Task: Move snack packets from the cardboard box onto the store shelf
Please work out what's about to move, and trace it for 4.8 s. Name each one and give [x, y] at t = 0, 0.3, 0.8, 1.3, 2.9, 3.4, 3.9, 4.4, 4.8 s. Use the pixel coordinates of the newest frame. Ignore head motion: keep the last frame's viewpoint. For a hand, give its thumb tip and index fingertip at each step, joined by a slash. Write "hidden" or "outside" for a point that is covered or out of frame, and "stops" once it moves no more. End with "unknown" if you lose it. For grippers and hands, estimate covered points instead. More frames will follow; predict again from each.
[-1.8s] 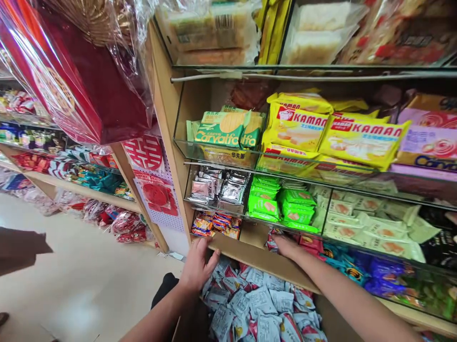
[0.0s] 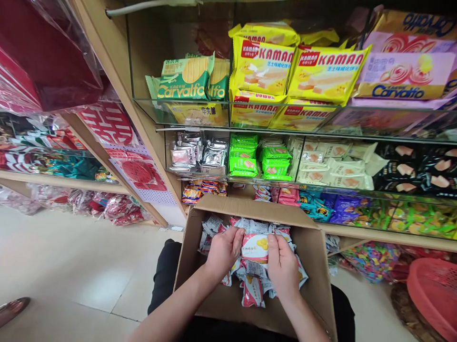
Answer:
left hand: [243, 231]/[239, 246] [242, 226]/[238, 241] [245, 240]/[245, 226] [243, 240]/[247, 232] [207, 212]/[207, 206] stops

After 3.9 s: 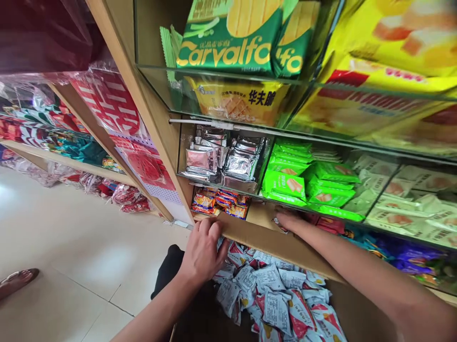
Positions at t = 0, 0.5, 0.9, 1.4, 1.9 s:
white and red snack packet: [280, 223] [289, 229] [325, 254] hidden hidden
left hand: [227, 239]/[226, 227] [226, 239]/[224, 228] [226, 240]/[223, 225] outside/[358, 330] [301, 329]/outside
right hand: [271, 218]/[271, 215] [278, 223]/[279, 224] [320, 242]/[308, 239] outside/[343, 311] [320, 322]/[310, 327]

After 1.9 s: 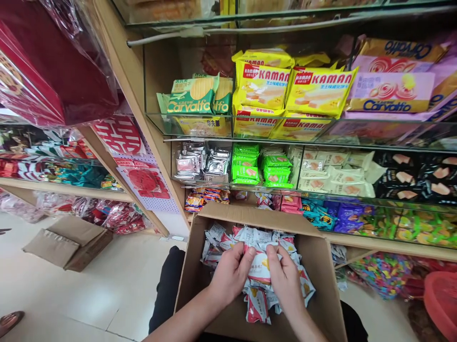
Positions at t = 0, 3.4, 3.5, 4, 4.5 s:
white and red snack packet: hidden [259, 210] [259, 211] [264, 209] [269, 247]
left hand: [254, 251]/[245, 265] [210, 211]/[211, 215] [210, 211]/[211, 215] [209, 211]/[210, 214] [264, 249]/[264, 232]
right hand: [268, 249]/[267, 259] [254, 203]/[256, 202] [254, 204]/[256, 203] [271, 211]/[269, 208] [273, 251]/[273, 235]

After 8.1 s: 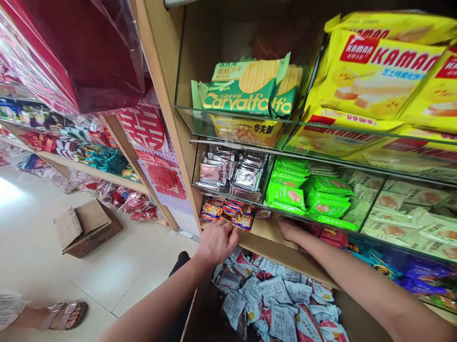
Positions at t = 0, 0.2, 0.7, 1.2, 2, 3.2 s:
white and red snack packet: hidden [284, 232] [343, 315] outside outside outside
left hand: [236, 229]/[233, 237] [236, 229]/[232, 236] [269, 268]/[268, 244] [321, 328]/[300, 297] [289, 323]/[289, 338] [294, 307]/[301, 311]
right hand: [277, 216]/[277, 217] [288, 236]/[278, 229] [343, 317]/[332, 278] [330, 333]/[323, 305] [319, 324]/[301, 325] [333, 325]/[312, 325]

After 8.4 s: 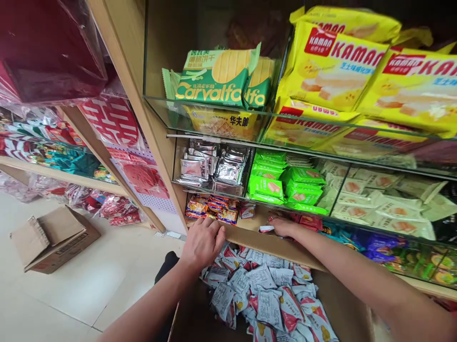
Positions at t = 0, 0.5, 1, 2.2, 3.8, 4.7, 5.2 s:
white and red snack packet: [267, 228] [306, 240] outside outside [245, 212] [249, 212] [249, 212]
left hand: [224, 228]/[220, 235] [223, 228]/[218, 235] [321, 313]/[317, 305] [269, 294]/[266, 307] [232, 243]/[225, 239] stops
right hand: [271, 232]/[269, 229] [315, 241]/[295, 233] [320, 338]/[306, 305] [308, 313]/[295, 309] [246, 219]/[250, 215] [254, 222]/[255, 211] [262, 232]/[263, 221]

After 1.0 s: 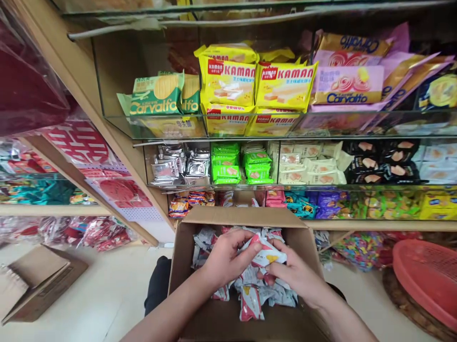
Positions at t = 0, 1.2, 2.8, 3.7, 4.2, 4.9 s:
white and red snack packet: [264, 255] [242, 266] [220, 203] stops
white and red snack packet: hidden hidden [239, 215] [239, 215] [240, 211] [246, 261]
left hand: [258, 247]/[260, 245] [231, 251]/[232, 262] [208, 228]/[202, 227] [208, 228]/[203, 225] [208, 229]/[201, 227] [238, 249]/[240, 230]
right hand: [264, 266]/[257, 250] [258, 254]/[254, 258] [226, 211]/[229, 207] [233, 211]/[234, 203] [240, 218]/[240, 209] unknown

